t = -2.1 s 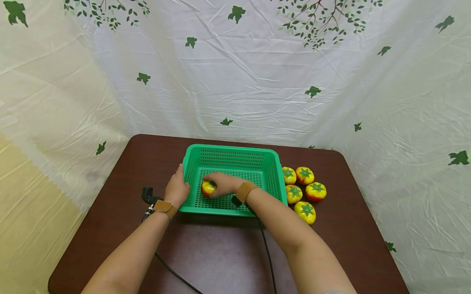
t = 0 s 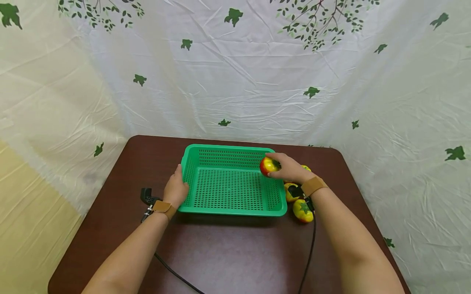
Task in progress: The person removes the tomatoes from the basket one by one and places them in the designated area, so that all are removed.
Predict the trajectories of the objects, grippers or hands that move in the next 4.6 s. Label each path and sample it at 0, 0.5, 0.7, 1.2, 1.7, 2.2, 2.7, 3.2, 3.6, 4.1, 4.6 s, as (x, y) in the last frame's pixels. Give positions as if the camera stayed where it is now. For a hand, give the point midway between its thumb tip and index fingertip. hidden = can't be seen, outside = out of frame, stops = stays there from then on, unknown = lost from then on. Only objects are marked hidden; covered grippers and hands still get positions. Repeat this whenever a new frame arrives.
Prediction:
yellow-red tomato: (269, 167) (279, 162) (286, 162) (304, 172) (315, 184) (319, 190) (319, 195) (317, 198) (320, 201) (320, 204) hidden
right hand: (274, 164) (284, 159) (291, 159) (308, 168) (318, 180) (322, 186) (321, 191) (320, 194) (324, 196) (325, 202) unknown

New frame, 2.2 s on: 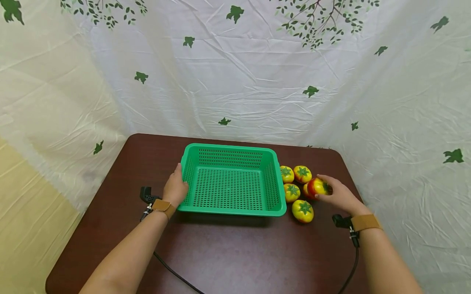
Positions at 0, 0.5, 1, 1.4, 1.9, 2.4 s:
yellow-red tomato: (319, 189) (319, 194) (317, 197) (320, 199) (319, 203) hidden
right hand: (321, 185) (321, 189) (320, 192) (324, 195) (324, 201) unknown

